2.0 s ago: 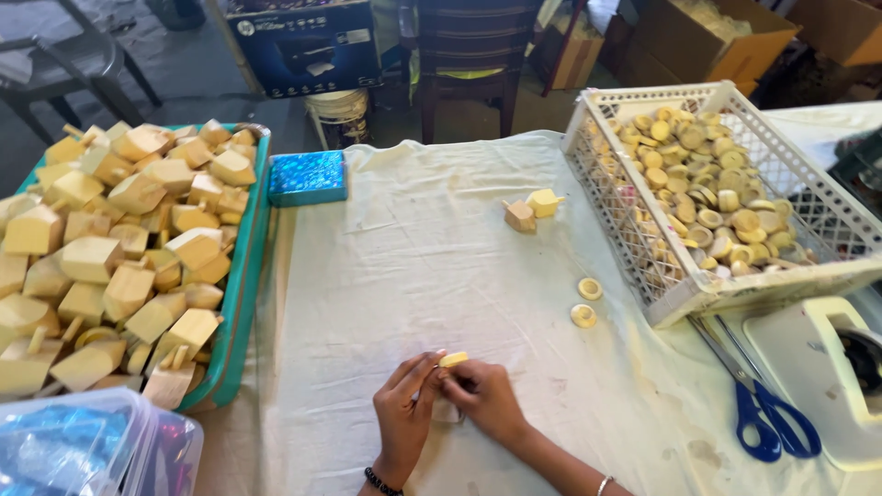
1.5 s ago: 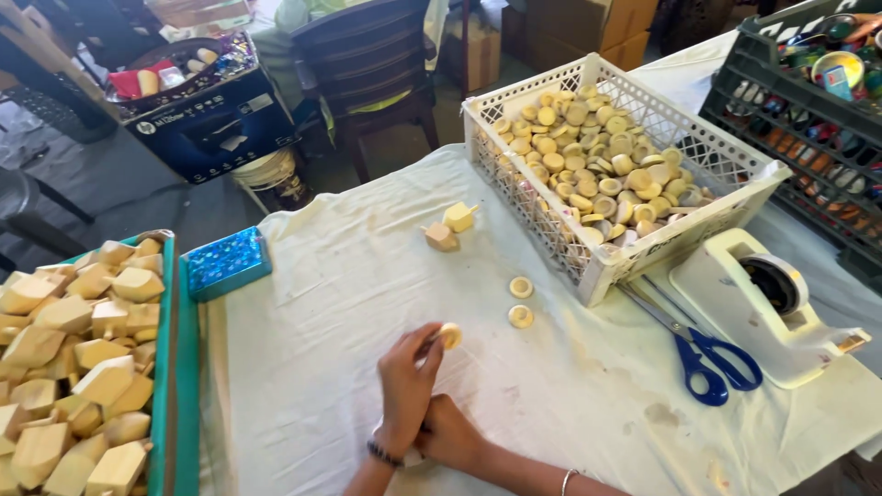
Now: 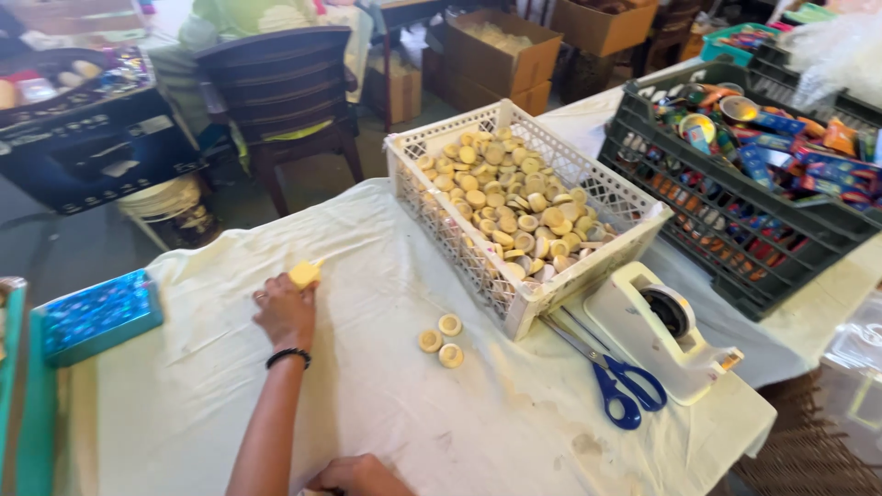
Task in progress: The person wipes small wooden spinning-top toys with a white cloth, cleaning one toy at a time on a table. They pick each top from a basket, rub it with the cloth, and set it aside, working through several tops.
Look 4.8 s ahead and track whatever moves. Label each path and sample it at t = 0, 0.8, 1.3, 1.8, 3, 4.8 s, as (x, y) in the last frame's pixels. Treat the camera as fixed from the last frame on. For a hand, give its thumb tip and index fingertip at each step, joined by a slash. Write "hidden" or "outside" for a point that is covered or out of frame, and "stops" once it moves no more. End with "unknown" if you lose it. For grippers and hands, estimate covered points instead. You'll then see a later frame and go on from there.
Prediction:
white cloth: hidden (359, 403) (307, 444) (373, 414) (317, 405) hidden
pale yellow wooden spinning top: (303, 274) (319, 446) (320, 449) (320, 452) (312, 442) (319, 453)
left hand: (317, 285)/(289, 280) (334, 464)/(303, 438) (336, 472)/(313, 452) (312, 465)/(294, 425) (334, 462)/(302, 464) unknown
right hand: (325, 493)/(316, 491) (375, 396)/(367, 381) (340, 472)/(300, 454) (380, 390)/(380, 381) (364, 420)/(343, 397) (343, 457)/(323, 420)

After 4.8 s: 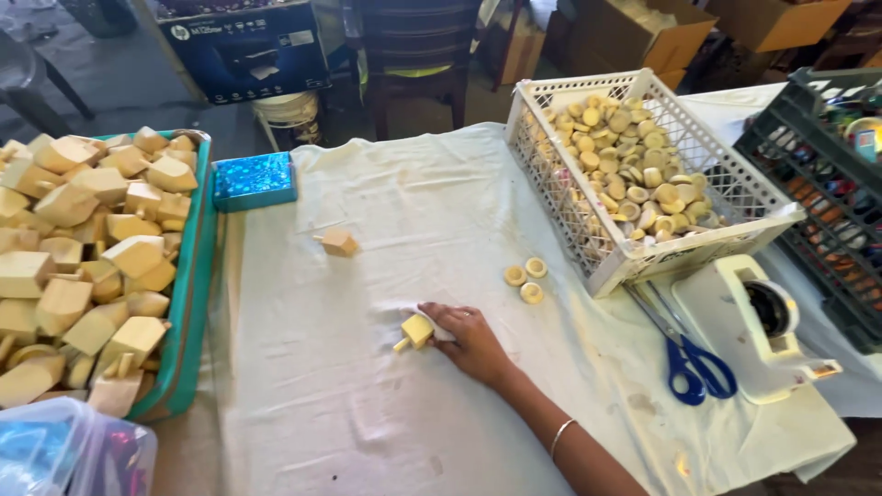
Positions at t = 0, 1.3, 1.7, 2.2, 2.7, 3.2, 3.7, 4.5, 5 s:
white cloth: hidden (412, 331) (404, 351) (423, 334) (416, 346) (404, 356) (400, 350) (451, 309) (404, 332)
pale yellow wooden spinning top: (416, 329) (417, 349) (416, 351) (414, 352) hidden hidden hidden (407, 342) (379, 341)
right hand: (430, 342)/(422, 307) (439, 342)/(415, 317) (429, 353)/(418, 333) (449, 340)/(431, 322) (426, 346)/(412, 332) (409, 373)/(396, 339) (416, 365)/(398, 332) (462, 319)/(446, 299) (425, 361)/(417, 333)

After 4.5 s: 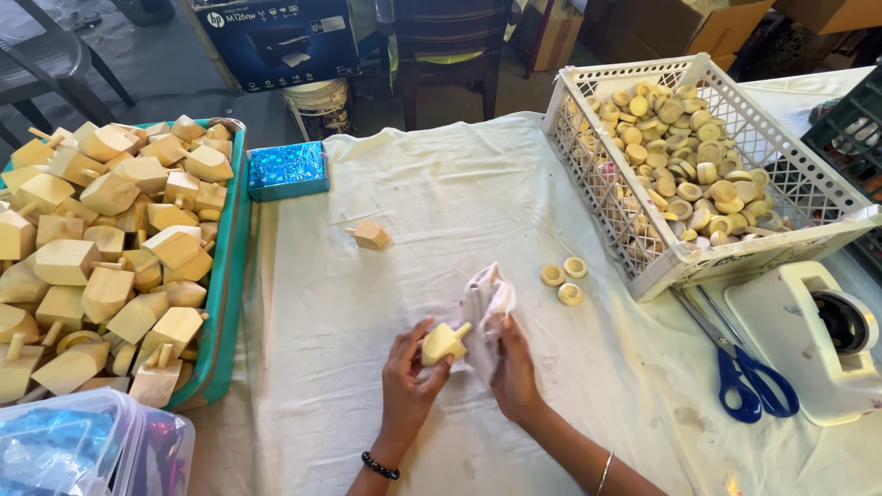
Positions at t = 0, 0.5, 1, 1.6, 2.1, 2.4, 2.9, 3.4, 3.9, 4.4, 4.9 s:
white cloth: (487, 311) (438, 334) (473, 324) (461, 339) (455, 334) (454, 334) (439, 349) (442, 343) (441, 356) (441, 346) (442, 345)
pale yellow wooden spinning top: (442, 344) (413, 343) (449, 343) (447, 357) (433, 351) (435, 356) hidden hidden hidden hidden (444, 376)
left hand: (447, 357)/(430, 320) (422, 344)/(427, 334) (435, 363)/(437, 329) (442, 367)/(440, 333) (440, 363)/(436, 333) (452, 372)/(434, 338) (453, 379)/(424, 345) (453, 377)/(417, 336) (451, 384)/(405, 320) stops
right hand: (499, 322)/(482, 300) (460, 364)/(452, 335) (479, 340)/(467, 341) (479, 356)/(469, 340) (479, 355)/(469, 337) (479, 350)/(462, 325) (458, 369)/(441, 351) (456, 369)/(445, 347) (444, 389)/(432, 359) (446, 379)/(435, 351) (455, 369)/(445, 343)

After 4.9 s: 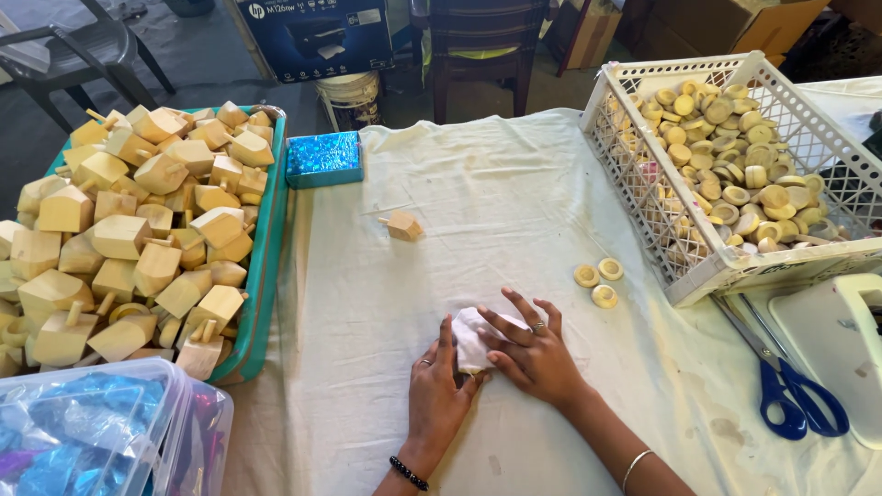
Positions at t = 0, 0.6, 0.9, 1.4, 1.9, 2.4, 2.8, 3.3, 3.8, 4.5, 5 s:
right hand: (488, 363)/(477, 338) (481, 378)/(475, 347) (485, 373)/(476, 349) (483, 367)/(478, 348) (488, 365)/(482, 346) (480, 366)/(474, 354) (495, 348)/(498, 347) (482, 382)/(468, 363) (483, 368)/(477, 356) (489, 366)/(481, 359) (484, 381)/(473, 371)

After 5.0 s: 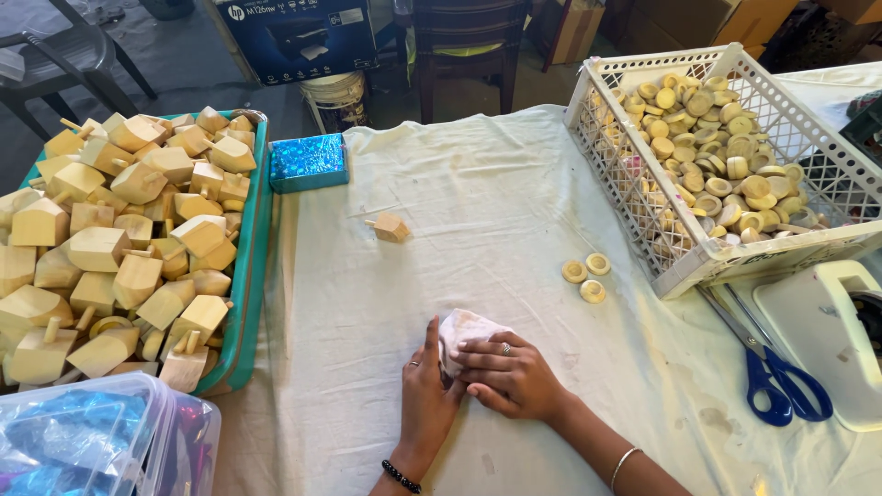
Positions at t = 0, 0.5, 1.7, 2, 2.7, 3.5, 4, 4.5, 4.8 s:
white cloth: (464, 338) (459, 347) (494, 395) (503, 390) (508, 382) (495, 419) (487, 434) (487, 443) (490, 445)
pale yellow wooden spinning top: (453, 375) (447, 349) (492, 366) (497, 375) (495, 372) (481, 356) (465, 300) (590, 248) (582, 239)
left hand: (469, 375)/(431, 317) (447, 353)/(433, 346) (494, 384)/(489, 372) (508, 395)/(495, 372) (504, 387)/(486, 367) (479, 378)/(466, 369) (466, 312)/(444, 289) (587, 254)/(578, 225) (577, 244)/(577, 216)
right hand: (474, 379)/(462, 369) (481, 366)/(468, 351) (485, 351)/(477, 352) (493, 336)/(487, 355) (507, 337)/(503, 362) (469, 353)/(466, 342) (448, 380)/(456, 390) (454, 405)/(452, 393) (456, 405)/(455, 394)

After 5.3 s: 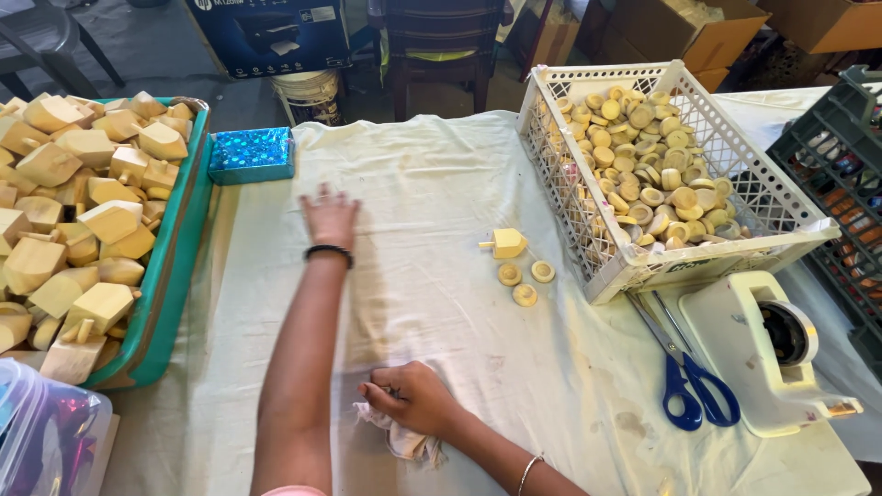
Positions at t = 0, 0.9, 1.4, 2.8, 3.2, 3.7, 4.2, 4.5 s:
white cloth: (404, 435) (415, 341) (408, 370) (385, 339) (387, 346) (395, 345) stops
left hand: (348, 217)/(358, 202) (375, 358)/(378, 340) (371, 369)/(380, 355) (384, 376)/(387, 366) (385, 374)/(386, 370) (386, 378)/(386, 372) stops
right hand: (363, 388)/(379, 398) (447, 328)/(437, 310) (419, 339)/(412, 326) (420, 356)/(393, 331) (422, 371)/(401, 357) (405, 377)/(391, 360) stops

